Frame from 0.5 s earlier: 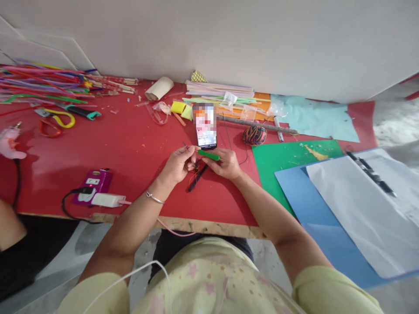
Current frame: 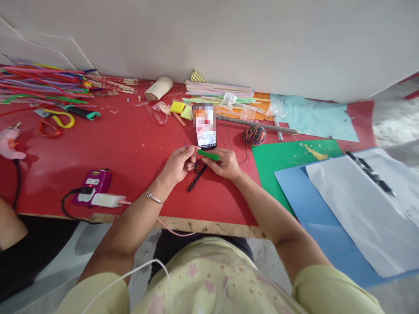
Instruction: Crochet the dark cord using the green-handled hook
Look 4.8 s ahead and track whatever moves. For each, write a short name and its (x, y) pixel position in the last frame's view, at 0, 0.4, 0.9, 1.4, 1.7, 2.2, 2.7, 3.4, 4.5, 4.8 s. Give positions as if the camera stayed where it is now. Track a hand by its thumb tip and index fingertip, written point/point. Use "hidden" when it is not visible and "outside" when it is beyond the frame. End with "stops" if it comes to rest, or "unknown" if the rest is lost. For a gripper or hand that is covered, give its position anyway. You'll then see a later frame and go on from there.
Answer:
left hand: (196, 147)/(198, 150) (196, 147)/(198, 150) (196, 148)/(199, 151) (197, 148)/(199, 152) (198, 148)/(197, 155) (200, 150)/(199, 156) (202, 151)/(200, 158) (203, 156)/(203, 157) stops
right hand: (204, 160)/(203, 155) (204, 161)/(203, 155) (204, 161)/(203, 153) (205, 158)/(202, 146) (205, 156)/(201, 148) stops

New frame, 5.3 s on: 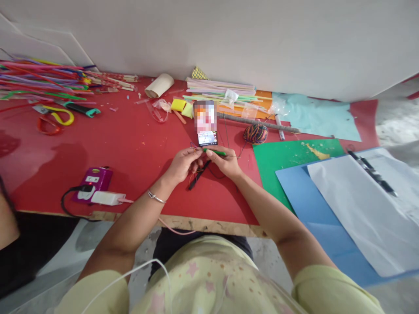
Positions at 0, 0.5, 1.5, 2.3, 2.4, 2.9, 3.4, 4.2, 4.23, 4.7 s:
left hand: (203, 152)/(203, 156) (201, 152)/(203, 152) (194, 144)/(196, 145) stops

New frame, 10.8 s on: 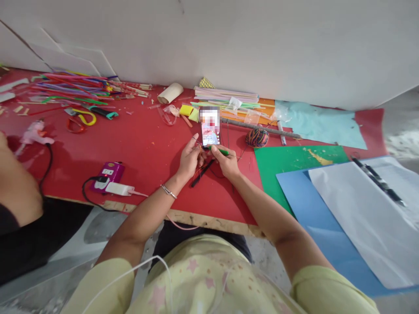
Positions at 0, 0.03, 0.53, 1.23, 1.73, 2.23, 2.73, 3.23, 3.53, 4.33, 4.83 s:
green-handled crochet hook: (219, 151) (219, 151) (220, 151) (218, 150) (222, 150) (221, 150) (221, 151) (221, 150) (222, 150) (221, 150) (212, 146)
left hand: (203, 144)/(197, 134) (203, 144)/(197, 134) (206, 143)/(195, 135) (207, 144)/(196, 134) (211, 147)/(207, 134) (208, 149)/(207, 138) (208, 149)/(206, 138) (208, 149)/(207, 138) (208, 149)/(207, 138) (208, 146)/(208, 138) (199, 139)/(201, 143)
right hand: (213, 147)/(210, 153) (213, 147)/(210, 153) (214, 148)/(210, 151) (211, 148)/(208, 145) (216, 145)/(212, 145) (215, 148)/(211, 146) (215, 148)/(211, 147) (215, 148)/(211, 146) (215, 148)/(210, 145) (215, 147)/(210, 145) (209, 147)/(208, 133)

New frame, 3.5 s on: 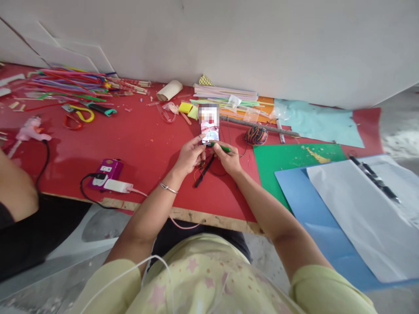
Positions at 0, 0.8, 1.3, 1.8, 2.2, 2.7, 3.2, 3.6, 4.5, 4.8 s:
green-handled crochet hook: (221, 147) (220, 147) (211, 143) (215, 147) (217, 149) (216, 149) (215, 148) (217, 148) (221, 147) (221, 147)
left hand: (208, 146)/(206, 135) (207, 143)/(207, 135) (198, 136)/(200, 140) (200, 137)/(203, 142) (205, 139)/(206, 144) (204, 139)/(204, 144) (202, 139)/(204, 143) (204, 139)/(204, 145) (206, 146)/(212, 142) (206, 146)/(211, 144)
right hand: (214, 144)/(210, 142) (214, 144)/(209, 142) (208, 144)/(207, 130) (215, 149)/(211, 140) (211, 153)/(211, 142) (215, 144)/(210, 133) (220, 147)/(215, 137) (215, 151)/(212, 140) (218, 146)/(214, 142) (218, 148)/(214, 144)

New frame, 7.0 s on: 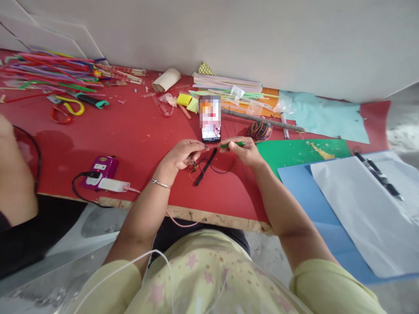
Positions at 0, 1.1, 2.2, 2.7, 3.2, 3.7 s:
green-handled crochet hook: (232, 145) (219, 142) (221, 143) (221, 142) (213, 141) (213, 142)
left hand: (206, 147)/(207, 151) (201, 139)/(205, 144) (204, 140)/(206, 145) (206, 137)/(208, 142) (201, 133)/(204, 138) (201, 134)/(203, 140)
right hand: (228, 144)/(222, 143) (212, 137)/(212, 122) (214, 143)/(209, 138) (219, 136)/(212, 136) (208, 145)/(208, 128) (208, 149)/(210, 131)

